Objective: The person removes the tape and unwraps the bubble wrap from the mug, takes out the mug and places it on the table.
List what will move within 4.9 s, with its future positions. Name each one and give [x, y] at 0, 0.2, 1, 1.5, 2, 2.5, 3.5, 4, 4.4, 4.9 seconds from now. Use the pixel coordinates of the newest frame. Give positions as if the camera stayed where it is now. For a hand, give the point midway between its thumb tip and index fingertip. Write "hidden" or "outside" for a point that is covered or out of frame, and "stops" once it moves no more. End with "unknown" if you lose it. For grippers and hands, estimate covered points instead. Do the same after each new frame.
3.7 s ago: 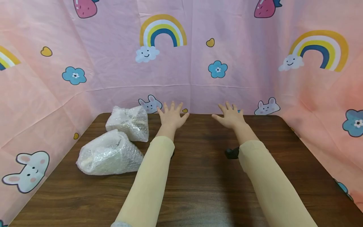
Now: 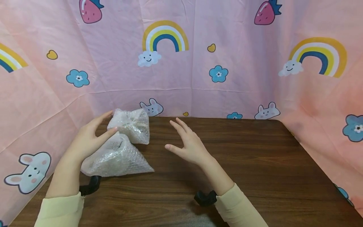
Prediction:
left hand: [110, 120] [105, 122] [88, 130] [88, 135] [90, 139] [87, 143] [88, 143] [90, 143] [92, 142] [93, 140]
right hand: [162, 133] [158, 136] [141, 150] [134, 155] [128, 159] [128, 158] [125, 161] [125, 160] stops

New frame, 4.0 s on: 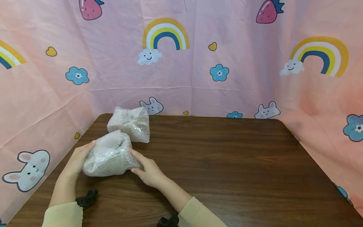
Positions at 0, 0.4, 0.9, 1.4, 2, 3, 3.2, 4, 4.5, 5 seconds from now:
bubble wrap sheet: [111, 154] [113, 154] [114, 153] [118, 151] [127, 149] [146, 144] [151, 142] [170, 139] [180, 139] [192, 139]
cream ceramic mug: [111, 156] [113, 156] [114, 155] [118, 153] [127, 151] [145, 146] [150, 145] [169, 141] [180, 141] [191, 141]
left hand: [89, 142] [92, 141] [93, 138] [97, 137] [106, 134] [127, 128] [132, 127] [152, 126] [165, 131] [175, 141]
right hand: [125, 159] [125, 158] [125, 157] [129, 155] [138, 153] [157, 147] [162, 145] [179, 141] [191, 141] [201, 140]

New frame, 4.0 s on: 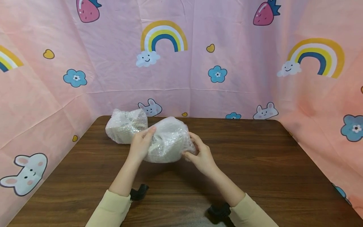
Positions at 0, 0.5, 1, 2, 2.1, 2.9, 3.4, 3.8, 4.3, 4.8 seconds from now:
bubble wrap sheet: [169, 141] [179, 141] [190, 141] [202, 138] [202, 138] [206, 139] stops
cream ceramic mug: [168, 143] [178, 143] [190, 143] [201, 140] [202, 140] [205, 140] stops
left hand: [150, 128] [163, 133] [174, 143] [185, 139] [186, 138] [191, 139] stops
right hand: [178, 143] [190, 142] [199, 142] [210, 139] [211, 139] [213, 141] [215, 142] stops

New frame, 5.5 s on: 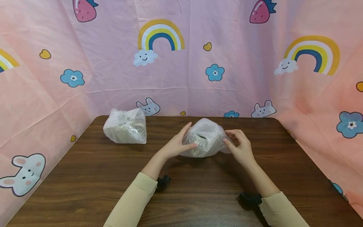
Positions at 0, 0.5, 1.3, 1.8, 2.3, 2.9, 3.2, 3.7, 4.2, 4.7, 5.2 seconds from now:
bubble wrap sheet: [205, 138] [205, 139] [204, 139] [204, 139] [204, 139] [204, 138] [205, 138] [203, 138] [199, 137] stops
left hand: [189, 133] [191, 134] [191, 135] [191, 135] [191, 135] [191, 135] [191, 134] [187, 132] [182, 129] [176, 127] [176, 136]
right hand: [219, 136] [215, 138] [211, 139] [212, 140] [213, 139] [215, 135] [216, 132] [211, 134] stops

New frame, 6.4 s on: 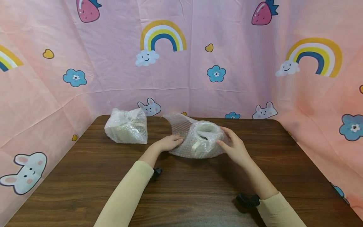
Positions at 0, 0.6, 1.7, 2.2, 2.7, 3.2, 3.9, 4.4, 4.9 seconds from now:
bubble wrap sheet: [199, 139] [200, 139] [204, 138] [206, 139] [207, 140] [207, 145] [208, 153] stops
left hand: [177, 138] [177, 138] [176, 137] [176, 137] [175, 139] [176, 142] [175, 146] stops
right hand: [213, 134] [216, 131] [228, 137] [237, 133] [232, 143] [225, 148] [221, 158] stops

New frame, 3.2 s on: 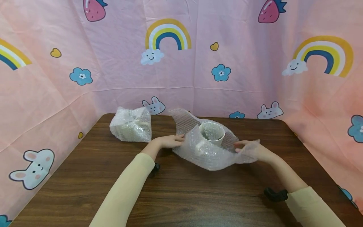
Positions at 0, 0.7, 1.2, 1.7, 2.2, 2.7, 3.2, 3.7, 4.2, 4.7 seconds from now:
bubble wrap sheet: [211, 145] [212, 153] [211, 154] [210, 153] [210, 151] [209, 150] [209, 149] [209, 150] [209, 155] [209, 156]
left hand: [180, 141] [179, 145] [179, 145] [179, 145] [178, 144] [176, 142] [178, 147] [180, 152] [179, 158] unknown
right hand: [229, 148] [225, 157] [224, 157] [225, 156] [224, 155] [224, 154] [223, 156] [225, 160] [227, 165] [228, 165]

